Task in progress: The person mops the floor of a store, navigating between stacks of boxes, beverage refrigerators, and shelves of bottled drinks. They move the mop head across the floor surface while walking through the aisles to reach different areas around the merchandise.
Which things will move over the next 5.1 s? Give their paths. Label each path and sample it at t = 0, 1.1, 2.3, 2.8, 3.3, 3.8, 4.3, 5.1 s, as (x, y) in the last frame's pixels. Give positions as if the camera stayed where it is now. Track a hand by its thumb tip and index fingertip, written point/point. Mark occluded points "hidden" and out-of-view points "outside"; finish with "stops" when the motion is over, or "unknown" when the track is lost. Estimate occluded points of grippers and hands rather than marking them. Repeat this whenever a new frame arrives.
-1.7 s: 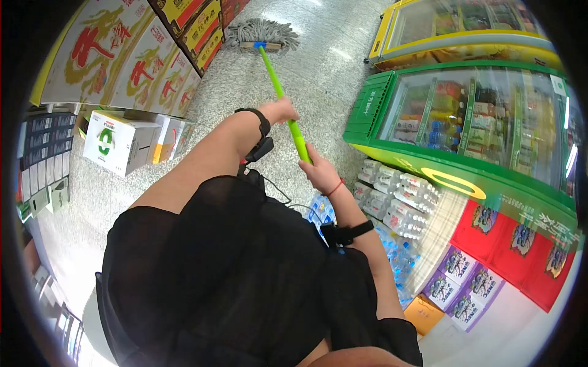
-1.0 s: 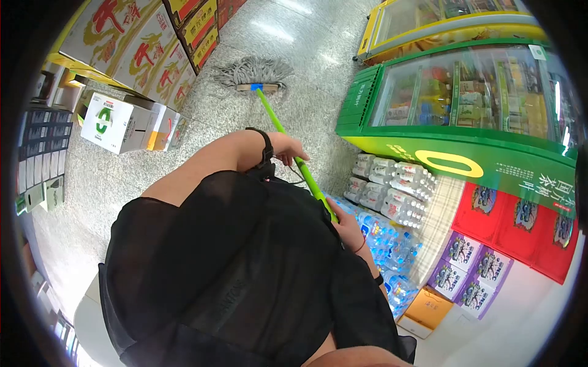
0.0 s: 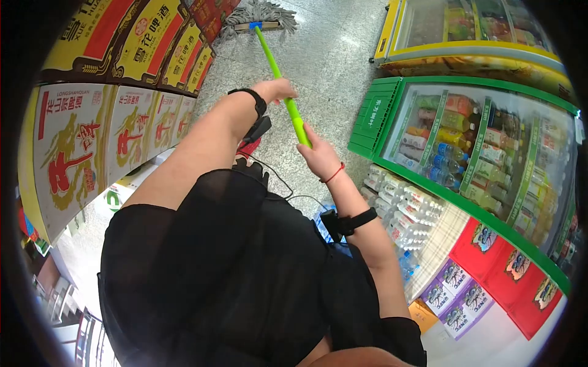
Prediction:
string mop with green handle: (274, 66) (319, 206) (373, 121) (354, 184) (366, 159) (389, 66) (377, 69) (345, 100)
left hand: (299, 96)/(286, 98) (331, 247)/(320, 234) (369, 161)/(356, 156) (347, 225)/(337, 214) (358, 207)/(352, 198) (385, 103)/(379, 95) (372, 110)/(367, 104) (359, 149)/(352, 146)
right hand: (299, 146)/(307, 124) (330, 293)/(338, 278) (365, 199)/(372, 189) (339, 269)/(348, 254) (359, 250)/(369, 233) (391, 124)/(398, 114) (375, 141)/(384, 127) (374, 210)/(379, 187)

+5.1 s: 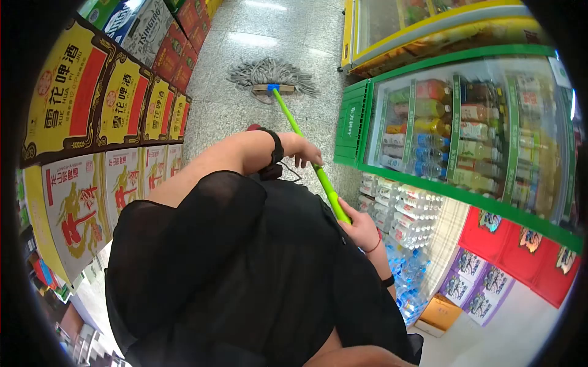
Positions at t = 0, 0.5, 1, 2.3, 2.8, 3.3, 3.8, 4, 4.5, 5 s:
string mop with green handle: (294, 124) (268, 32) (253, 6) (270, 62) outside outside (232, 3) outside outside outside
left hand: (322, 166)/(319, 164) (292, 60)/(288, 63) (272, 27)/(266, 26) (322, 93)/(304, 99) (284, 12)/(270, 14) (224, 26)/(221, 25) (190, 56)/(187, 52) outside/(210, 2) outside outside
right hand: (338, 223)/(341, 200) (297, 84)/(302, 71) (267, 33)/(274, 25) (355, 129)/(351, 110) (281, 15)/(287, 11) (230, 22)/(229, 30) (223, 15)/(230, 23) (226, 4)/(235, 12) outside (225, 8)/(237, 11)

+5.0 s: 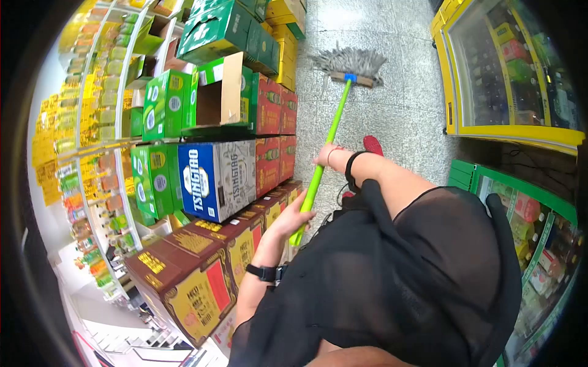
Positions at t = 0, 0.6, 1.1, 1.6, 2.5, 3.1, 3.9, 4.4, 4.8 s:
string mop with green handle: (336, 121) (348, 178) (417, 98) (441, 72) (354, 137) (388, 58) (409, 28) (363, 94) (341, 112)
left hand: (315, 214)/(309, 189) (306, 264)/(307, 238) (382, 158)/(381, 135) (414, 107)/(411, 90) (329, 245)/(322, 219) (370, 127)/(360, 109) (390, 67)/(382, 56) (347, 192)/(335, 169) (334, 213)/(321, 189)
right hand: (313, 162)/(327, 152) (317, 211)/(328, 208) (385, 117)/(394, 126) (413, 85)/(417, 96) (330, 185)/(338, 190) (363, 90)/(375, 98) (389, 50)/(393, 60) (344, 140)/(355, 143) (327, 163)/(339, 162)

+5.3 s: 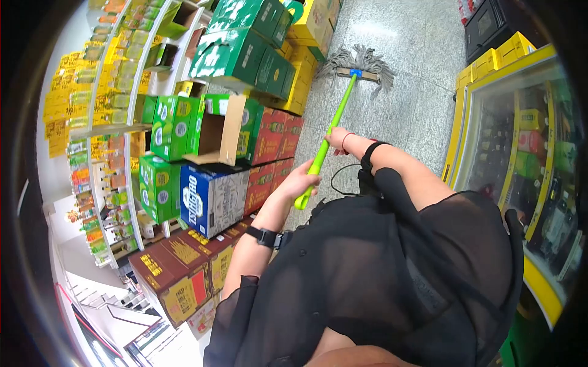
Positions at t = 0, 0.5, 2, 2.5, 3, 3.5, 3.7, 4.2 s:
string mop with green handle: (341, 108) (354, 40) (331, 97) (383, 14) (379, 18) (348, 71) (342, 80) (371, 41)
left hand: (320, 180)/(318, 160) (347, 79)/(345, 72) (294, 173)/(296, 151) (373, 44)/(371, 41) (367, 51)/(362, 44) (296, 143)/(302, 124) (285, 155)/(292, 133) (327, 82)/(333, 68)
right hand: (324, 137)/(331, 141) (337, 66)/(344, 76) (300, 138)/(317, 145) (357, 37)/(372, 47) (354, 45)/(367, 52) (311, 114)/(326, 122) (301, 123)/(314, 130) (336, 64)/(345, 76)

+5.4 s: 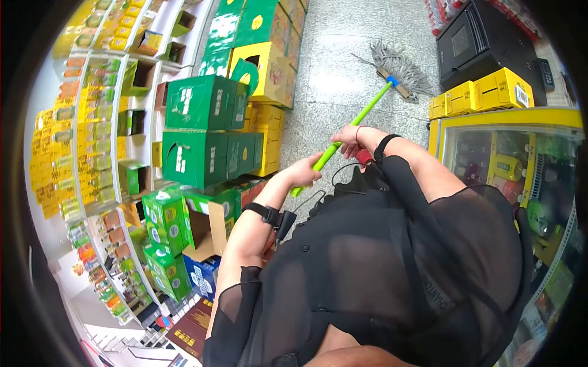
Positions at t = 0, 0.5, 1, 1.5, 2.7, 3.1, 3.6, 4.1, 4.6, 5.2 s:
string mop with green handle: (367, 109) (320, 193) (347, 167) (411, 82) (318, 176) (318, 158) (352, 59) (383, 51) (344, 8) outside
left hand: (321, 176)/(323, 153) (275, 268)/(278, 245) (293, 235)/(298, 210) (368, 121)/(371, 103) (288, 264)/(286, 243) (295, 246)/(291, 224) (353, 101)/(355, 103) (414, 92)/(411, 106) (375, 31)/(378, 41) (366, 19)/(362, 27)
right hand: (332, 140)/(339, 146) (289, 226)/(299, 223) (310, 197)/(317, 196) (382, 95)/(380, 104) (292, 221)/(301, 218) (297, 203)/(306, 203) (354, 99)/(356, 92) (412, 104)/(415, 90) (372, 39)/(374, 33) (365, 29)/(369, 22)

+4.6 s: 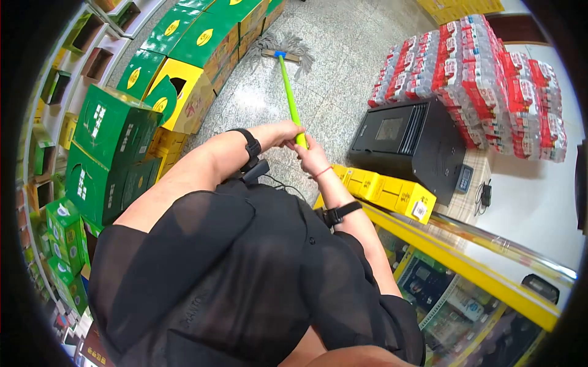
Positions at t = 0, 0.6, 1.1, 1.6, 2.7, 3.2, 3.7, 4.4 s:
string mop with green handle: (289, 91) (287, 66) (275, 159) (278, 165) (300, 78) (301, 174) (320, 148) (360, 87)
left hand: (305, 128)/(302, 139) (305, 107)/(297, 110) (301, 197)/(293, 196) (303, 196)/(297, 200) (314, 118)/(307, 121) (306, 225)/(299, 221) (322, 203)/(313, 204) (354, 124)/(356, 114)
right hand: (295, 146)/(302, 133) (295, 128)/(306, 115) (302, 253)/(309, 233) (308, 255)/(314, 236) (308, 146)/(317, 136) (297, 271)/(307, 256) (311, 246)/(322, 233) (354, 128)/(360, 126)

